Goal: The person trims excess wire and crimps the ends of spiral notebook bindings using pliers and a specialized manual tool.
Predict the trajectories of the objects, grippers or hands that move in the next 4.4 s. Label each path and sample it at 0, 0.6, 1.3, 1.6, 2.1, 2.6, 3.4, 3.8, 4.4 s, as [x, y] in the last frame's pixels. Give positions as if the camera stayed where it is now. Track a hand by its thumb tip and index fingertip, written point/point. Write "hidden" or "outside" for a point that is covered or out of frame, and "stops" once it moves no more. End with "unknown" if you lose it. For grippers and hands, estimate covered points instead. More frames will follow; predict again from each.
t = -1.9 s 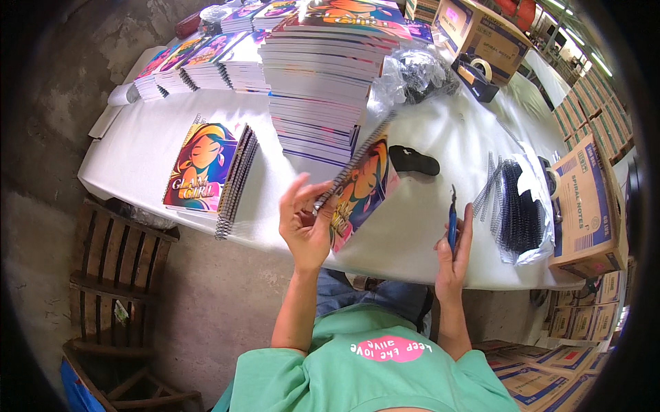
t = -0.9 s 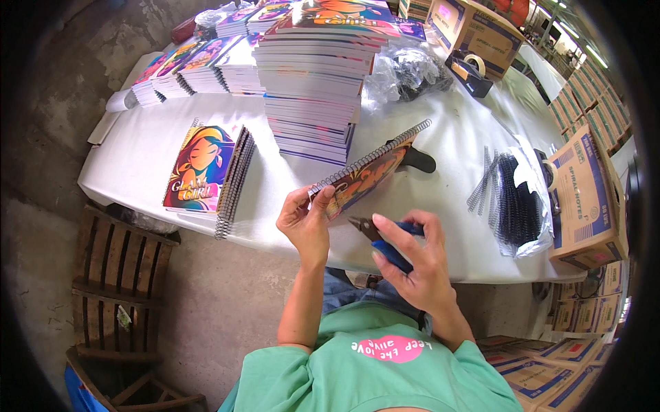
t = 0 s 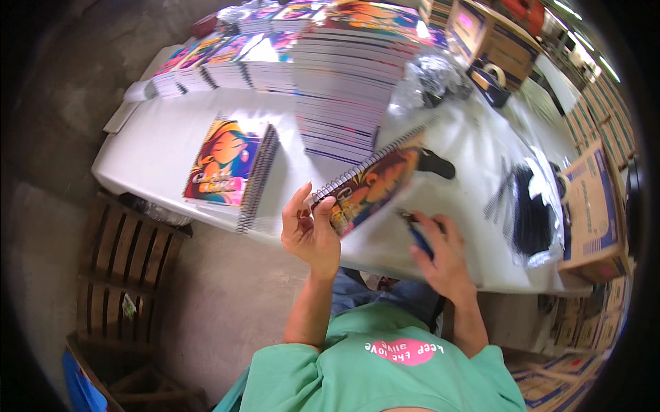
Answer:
blue-handled cutting pliers: [417, 232] [445, 226] stops
Glam Girl notebook: [373, 187] [276, 208] [215, 146] [235, 166] [236, 161] [240, 158] [232, 159] [242, 164] [242, 158]
small stack of spiral-bound notebooks: [231, 171] [231, 171] [231, 171] [231, 171] [231, 171] [231, 171] [236, 172] [244, 174] [246, 168]
left hand: [323, 199]/[306, 187] [189, 248]/[185, 234] [113, 216]/[101, 206] [198, 191]/[187, 184] [199, 187]/[192, 182] [199, 183]/[194, 178] [188, 187]/[189, 175] [186, 193]/[196, 180] [185, 193]/[187, 182]
right hand: [415, 251]/[420, 217] [345, 179]/[354, 152] [237, 103]/[255, 80] [260, 143]/[285, 116] [258, 133]/[276, 121] [261, 128]/[278, 114] [265, 136]/[282, 110] [281, 119]/[273, 119] [288, 112]/[284, 112]

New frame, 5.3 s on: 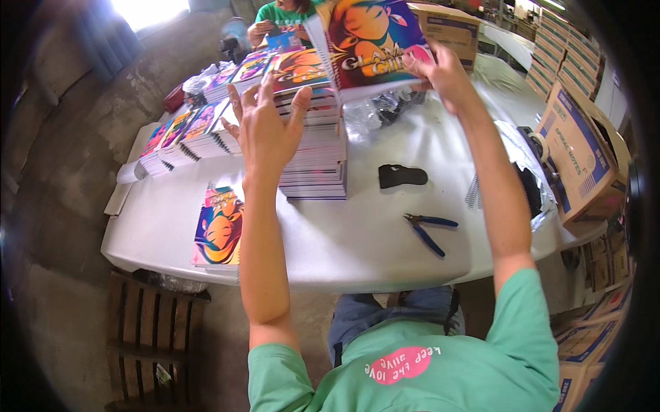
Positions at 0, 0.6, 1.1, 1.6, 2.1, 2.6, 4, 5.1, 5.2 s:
Glam Girl notebook: [371, 43] [378, 227] [368, 230] [369, 236] [359, 232] [361, 233] [352, 240] stops
black spiral binding coil: hidden hidden [482, 155] [471, 139] [504, 161] [532, 184] [448, 226] [436, 238] [456, 236]
left hand: [313, 95]/[268, 77] [351, 234]/[373, 206] [374, 231]/[370, 218] [384, 235]/[371, 218] [378, 233]/[370, 218] [380, 231]/[370, 213] [416, 241]/[381, 239] [412, 241]/[382, 235] [402, 244]/[373, 235]
right hand: [403, 55]/[406, 45] [471, 166]/[481, 150] [486, 159]/[489, 147] [483, 150]/[480, 141] [482, 145]/[475, 138] [514, 173]/[503, 153] [431, 231]/[419, 224] [421, 252]/[420, 237] [416, 254]/[417, 235]

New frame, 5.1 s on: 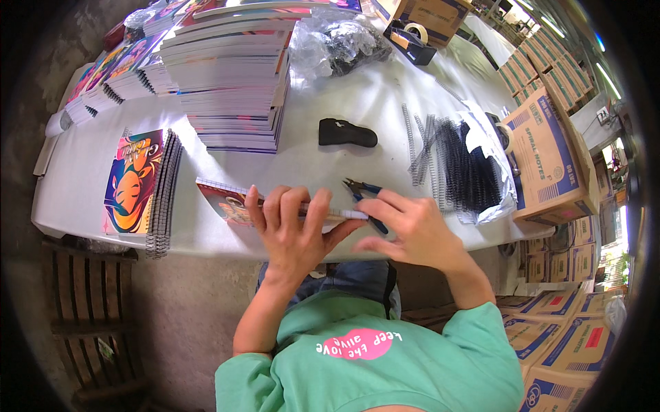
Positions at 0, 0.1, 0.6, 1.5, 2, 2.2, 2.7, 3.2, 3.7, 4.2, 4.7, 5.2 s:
blue-handled cutting pliers: [361, 193] [361, 193] [361, 193] [361, 193] [361, 193] [361, 193] [361, 193] [361, 193] [361, 193] [361, 193] [371, 196] [307, 237]
flat black rubber tool: [346, 133] [346, 133] [346, 133] [431, 189] [351, 220] [362, 222] [308, 181] [293, 155] [309, 195] [309, 139] [365, 132] [365, 132]
Glam Girl notebook: [280, 210] [283, 208] [282, 214] [284, 212] [253, 218] [256, 214] [284, 217] [294, 216] [288, 216] [293, 213] [269, 171] [274, 164]
black spiral binding coil: [387, 218] [411, 219] [393, 216] [402, 225] [391, 227] [379, 219] [333, 209] [321, 205] [302, 203] [304, 201] [270, 162] [275, 155]
left hand: [355, 215]/[319, 206] [343, 218]/[308, 204] [335, 218]/[301, 210] [346, 222]/[301, 216] [347, 224]/[295, 182] [343, 220]/[288, 177] [306, 215]/[250, 199] [296, 211]/[222, 182] [288, 206]/[216, 186] [242, 197]/[221, 195] [256, 206]/[239, 193] [267, 212]/[254, 200]
right hand: [366, 232]/[367, 214] [359, 233]/[363, 210] [379, 222]/[363, 204] [386, 203]/[377, 199] [361, 187]/[344, 188] [347, 190]/[333, 186] [322, 166]/[316, 166] [310, 176]/[285, 168] [287, 184]/[260, 179] [337, 146]/[320, 133] [367, 213]/[373, 184] [308, 266]/[291, 231]

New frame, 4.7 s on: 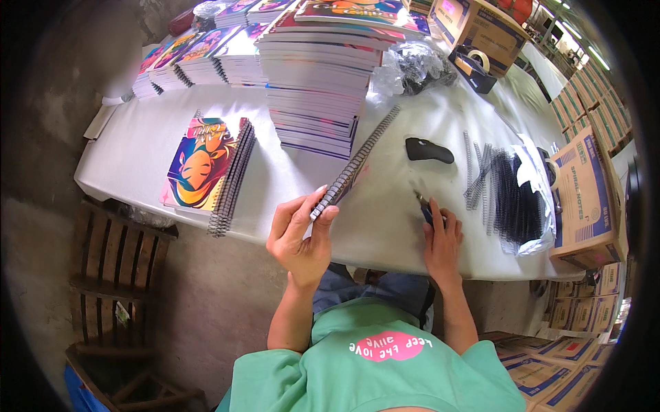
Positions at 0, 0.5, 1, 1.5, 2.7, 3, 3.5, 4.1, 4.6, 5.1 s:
blue-handled cutting pliers: [428, 212] [379, 239] [417, 220] [429, 227] stops
Glam Girl notebook: [353, 173] [357, 166] [324, 190] [250, 218] [201, 160] stops
Glam Girl notebook: [351, 10] [351, 10] [351, 10] [351, 10] [351, 10] [374, 4] [393, 129] [348, 202] [356, 203] [351, 209]
black spiral binding coil: [354, 165] [359, 159] [319, 154] [221, 186] [175, 152] stops
black spiral binding coil: hidden hidden hidden hidden hidden hidden [484, 158] [482, 116] [417, 251] [463, 212]
left hand: [332, 203]/[319, 188] [340, 210]/[334, 197] [272, 200]/[259, 187] [170, 259]/[154, 246] [190, 118]/[161, 93] [357, 42]/[323, 11] [341, 116]/[333, 96] [382, 211]/[363, 207] [387, 206]/[378, 186] [394, 220]/[375, 211]
right hand: [422, 228]/[431, 201] [372, 265]/[365, 229] [414, 234]/[420, 209] [323, 178]/[333, 139] outside [399, 18]/[405, 24] [436, 164]/[431, 141] [477, 128]/[482, 101] [401, 252]/[424, 195] [440, 212]/[430, 198]

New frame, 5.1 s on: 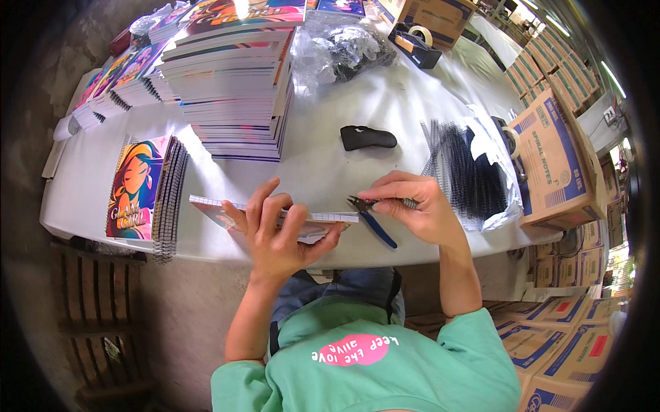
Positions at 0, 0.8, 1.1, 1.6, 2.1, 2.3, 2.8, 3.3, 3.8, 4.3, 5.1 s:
flat black rubber tool: [368, 138] [368, 138] [368, 138] [368, 138] [371, 141] [360, 218] [330, 195] [366, 181] [309, 226] [260, 215] [290, 204]
Glam Girl notebook: [276, 218] [274, 219] [276, 222] [275, 221] [276, 224] [277, 221] [274, 221] [291, 222] [277, 218] [295, 222] [301, 228]
black spiral binding coil: [406, 202] [393, 213] [386, 220] [389, 215] [405, 243] [399, 247] [380, 238] [358, 214] [360, 231] [322, 213] [334, 223]
left hand: [330, 220]/[305, 215] [338, 218]/[304, 216] [326, 221]/[286, 215] [336, 216]/[289, 216] [342, 229]/[295, 222] [342, 227]/[292, 226] [343, 232]/[286, 192] [296, 221]/[245, 201] [299, 222]/[242, 205] [286, 219]/[227, 205] [284, 219]/[225, 181]
right hand: [378, 206]/[364, 193] [380, 220]/[360, 206] [368, 218]/[357, 193] [364, 219]/[356, 205] [382, 154]/[369, 135] [359, 217]/[344, 209] [349, 195]/[339, 194] [358, 191]/[354, 178] [317, 209]/[294, 208] [294, 194]/[271, 190] [286, 203]/[263, 194]

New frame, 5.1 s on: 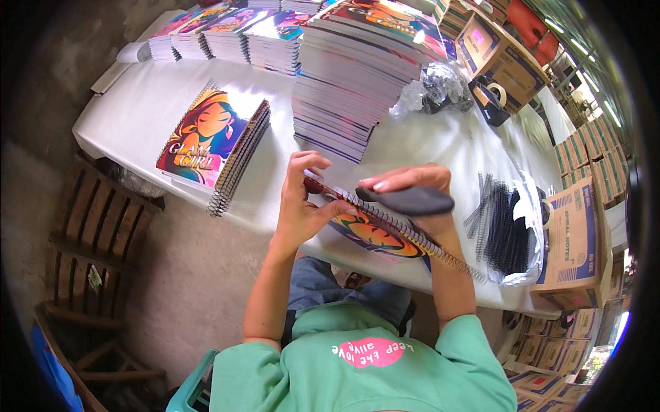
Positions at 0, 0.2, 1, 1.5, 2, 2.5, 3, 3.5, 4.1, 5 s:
blue-handled cutting pliers: [426, 257] [426, 257] [426, 257] [440, 235] [407, 254] [426, 236] [435, 237] stops
flat black rubber tool: [407, 200] [387, 180] [391, 162] [410, 170] stops
Glam Girl notebook: [369, 227] [367, 229] [374, 226] [391, 179] [399, 176] [362, 192] [241, 177] [101, 115] [210, 134] [192, 127]
black spiral binding coil: [407, 231] [399, 226] [381, 217] [391, 166] [395, 164] [366, 157] [233, 127] [242, 145] [249, 158] hidden
left hand: [358, 213]/[320, 160] [355, 218]/[311, 168] [336, 192]/[316, 179] [360, 199]/[353, 176] [352, 211]/[367, 181] [278, 181]/[276, 169] [158, 215]/[130, 196] unknown
right hand: [376, 199]/[363, 184] [380, 190]/[365, 169] [411, 174]/[411, 147] [420, 252]/[441, 221] [391, 271]/[394, 231] [418, 250]/[430, 227] [340, 159]/[362, 120] [150, 37]/outside [246, 111]/[264, 94] [454, 20]/[462, 36]

